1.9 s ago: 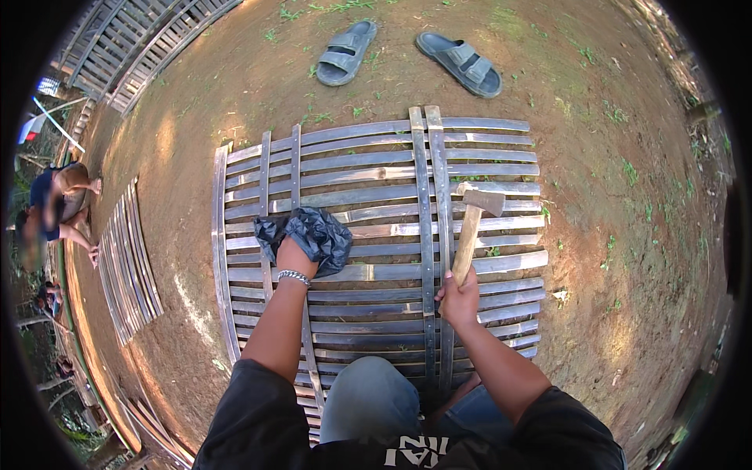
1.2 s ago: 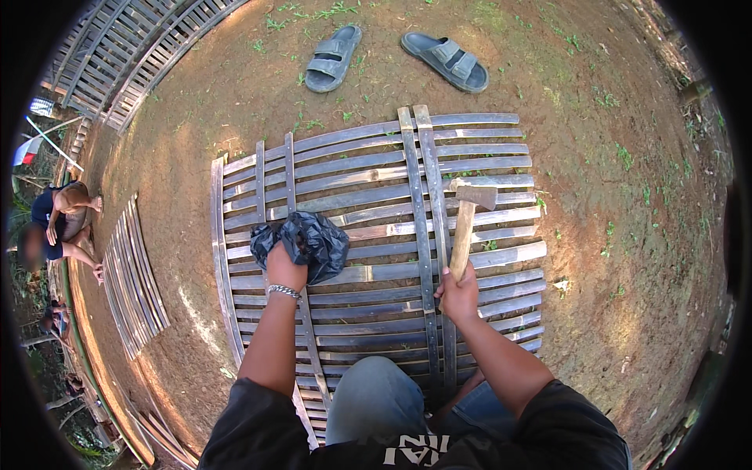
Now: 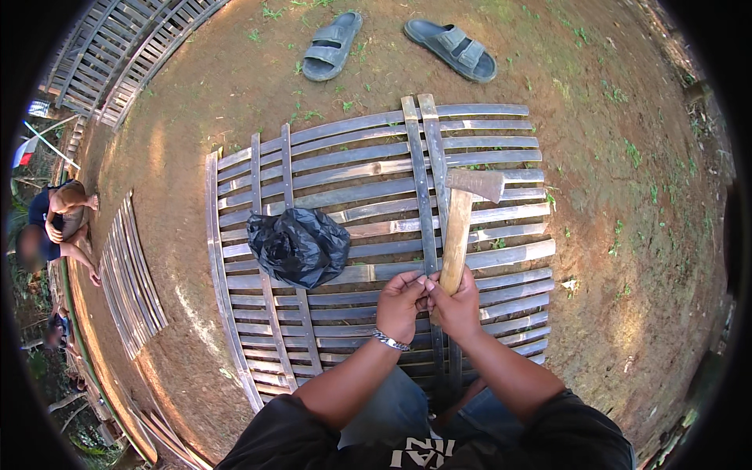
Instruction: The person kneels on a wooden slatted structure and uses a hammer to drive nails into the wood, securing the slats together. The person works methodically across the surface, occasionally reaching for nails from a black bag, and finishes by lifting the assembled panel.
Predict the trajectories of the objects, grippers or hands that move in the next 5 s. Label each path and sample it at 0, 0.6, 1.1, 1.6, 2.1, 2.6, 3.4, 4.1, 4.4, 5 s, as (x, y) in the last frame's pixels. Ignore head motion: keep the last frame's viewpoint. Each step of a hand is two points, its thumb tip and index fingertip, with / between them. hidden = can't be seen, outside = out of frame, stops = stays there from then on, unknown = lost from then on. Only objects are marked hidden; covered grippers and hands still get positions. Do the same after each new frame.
wooden-handled hatchet: (459, 219) (458, 204) (477, 209) (459, 185) (448, 173) (449, 169) (449, 175) (442, 174) (445, 176) (457, 163)
small metal nail: (425, 282) (438, 266) (422, 164) (420, 158) (419, 158) (417, 155) (417, 157) (413, 156) (415, 157) hidden
left hand: (421, 279)/(421, 276) (436, 265)/(436, 260) (419, 165)/(416, 166) (419, 160)/(416, 161) (418, 158)/(415, 158) (415, 157)/(413, 156) (413, 161)/(412, 160) (410, 159)/(409, 160) (412, 161)/(409, 162) (406, 187)/(375, 184)
right hand: (429, 282)/(441, 269) (444, 272)/(455, 249) (457, 271)/(468, 258) (452, 243)/(458, 234) (462, 214)/(465, 196) (457, 213)/(462, 198) (466, 208)/(465, 187) (463, 208)/(463, 188) (465, 212)/(466, 192) (463, 218)/(468, 201)

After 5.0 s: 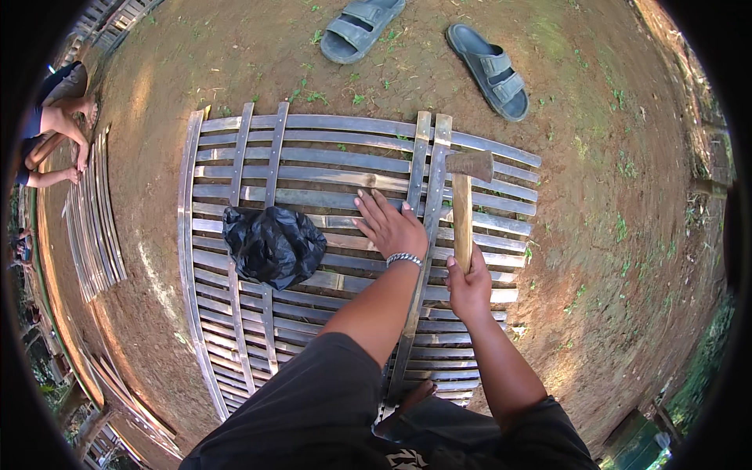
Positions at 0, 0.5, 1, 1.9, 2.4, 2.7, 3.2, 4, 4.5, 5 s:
wooden-handled hatchet: (463, 202) (462, 196) (444, 204) (508, 210) (448, 204) (451, 205) (430, 229) (453, 241) stops
left hand: (404, 205)/(372, 191) (404, 186)/(377, 174) (403, 191)/(375, 178) unknown
right hand: (451, 259)/(460, 242) (466, 237)/(470, 216) (461, 241)/(464, 220) (472, 234)/(477, 214) (462, 240)/(466, 220) (433, 248)/(438, 239) (411, 250)/(419, 244) (428, 263)/(441, 254) stops

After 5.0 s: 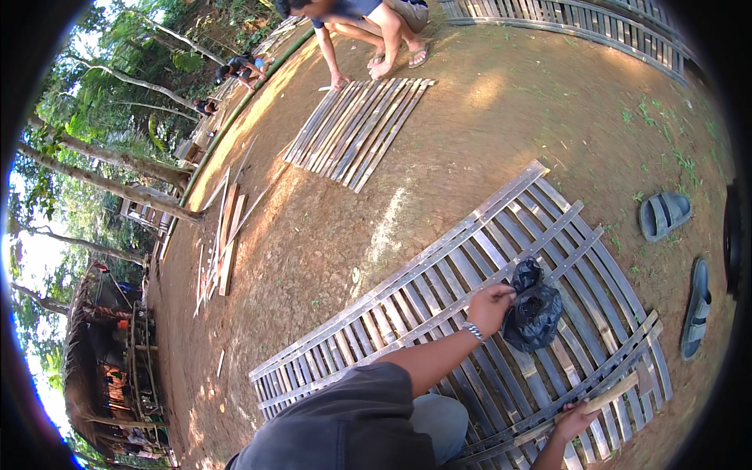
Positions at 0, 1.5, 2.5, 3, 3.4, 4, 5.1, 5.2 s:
wooden-handled hatchet: (609, 396) (626, 368) (636, 356) (634, 354) (643, 352) (640, 354) (649, 360) (644, 361)
small metal nail: (512, 294) (636, 330) (636, 331) (636, 329) (637, 326) (636, 328) hidden hidden
left hand: (510, 299)/(512, 291) (635, 330)/(634, 328) (633, 331)/(633, 330) (632, 331)/(633, 329) (633, 328)/(634, 327) (632, 330)/(632, 329) (625, 336)/(624, 317) (621, 338)/(619, 315)
right hand: (588, 400)/(595, 400) (601, 387)/(605, 384) (620, 386)/(632, 376) (618, 386)/(629, 376) (625, 381)/(637, 371) (623, 383)/(635, 372) (627, 391)/(639, 381) (625, 392)/(637, 381)

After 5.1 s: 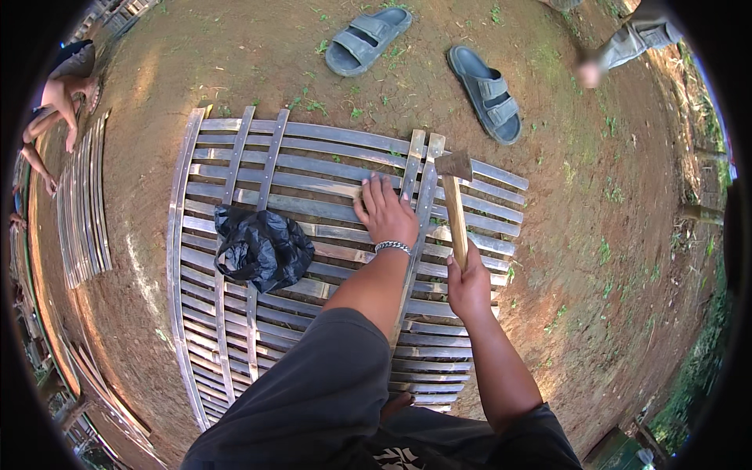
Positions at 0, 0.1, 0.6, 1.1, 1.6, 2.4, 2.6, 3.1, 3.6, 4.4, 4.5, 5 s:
wooden-handled hatchet: (455, 207) (449, 211) (474, 195) (431, 208) (460, 178) (459, 158) (456, 165) (466, 177) (452, 189) (527, 165) (477, 204) (451, 214)
right hand: (450, 260)/(461, 236) (450, 261)/(459, 238) (457, 242)/(464, 220) (445, 248)/(452, 224) (464, 231)/(469, 212) (482, 203)/(475, 194) (480, 206)/(475, 192) (467, 232)/(474, 206) (465, 228)/(469, 205) (481, 219)/(491, 201) (463, 242)/(470, 223) (459, 253)/(468, 238)

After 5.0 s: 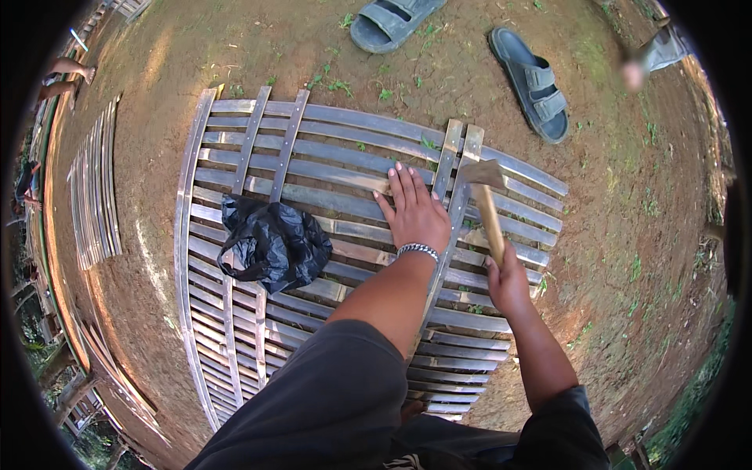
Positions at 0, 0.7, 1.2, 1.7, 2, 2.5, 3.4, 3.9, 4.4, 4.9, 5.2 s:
wooden-handled hatchet: (488, 211) (539, 196) (520, 247) (508, 233) (507, 239) (529, 393) hidden hidden hidden hidden hidden
left hand: (429, 202)/(406, 175) (429, 194)/(406, 166) (439, 271)/(408, 237) (442, 259)/(406, 224) (438, 265)/(403, 230) (376, 429)/(342, 382) unknown
right hand: (493, 259)/(505, 241) (509, 250)/(527, 228) (487, 288)/(500, 275) (482, 267)/(489, 261) (481, 272)/(487, 266) (498, 445)/(512, 428) unknown

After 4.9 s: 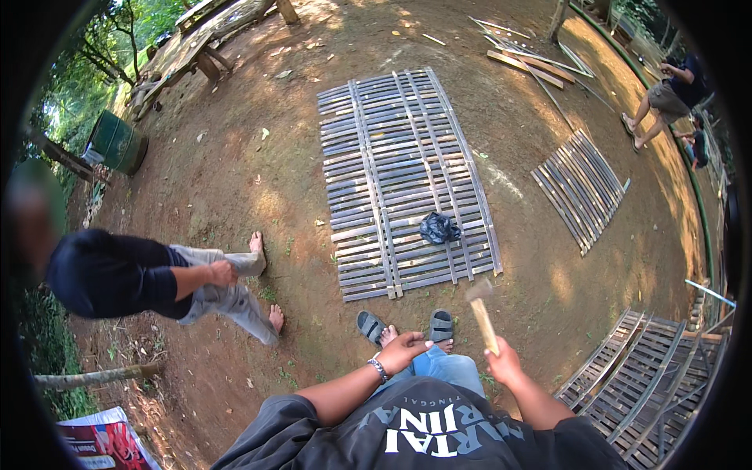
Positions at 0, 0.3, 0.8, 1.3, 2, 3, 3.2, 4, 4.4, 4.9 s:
wooden-handled hatchet: (484, 320) (335, 322) (328, 361) (360, 339) (403, 273) (314, 371) (312, 377) (304, 363) (320, 357) (366, 307)
black plastic bag: (438, 229) (438, 229) (438, 229) (439, 230) (434, 255) (323, 356) (332, 372) (329, 364) (343, 361) (368, 295)
large bamboo slat panel: (405, 176) (405, 176) (405, 176) (405, 176) (405, 176) (405, 176) (405, 176) (406, 207) stops
left hand: (434, 344)/(424, 333) (351, 314)/(352, 313) (340, 361)/(339, 365) (371, 336)/(357, 330) (406, 262)/(409, 263) (312, 360)/(317, 362) (308, 369)/(312, 371) (319, 368)/(316, 371) (330, 355)/(328, 352) (358, 302)/(360, 299)
right hand: (487, 356)/(493, 343) (373, 363)/(372, 338) (472, 313)/(478, 299) (447, 225)/(458, 212) (420, 260)/(422, 253) (405, 315)/(412, 312) (405, 301)/(408, 297) (415, 280)/(416, 279) (415, 282)/(415, 282) (419, 291)/(416, 285)

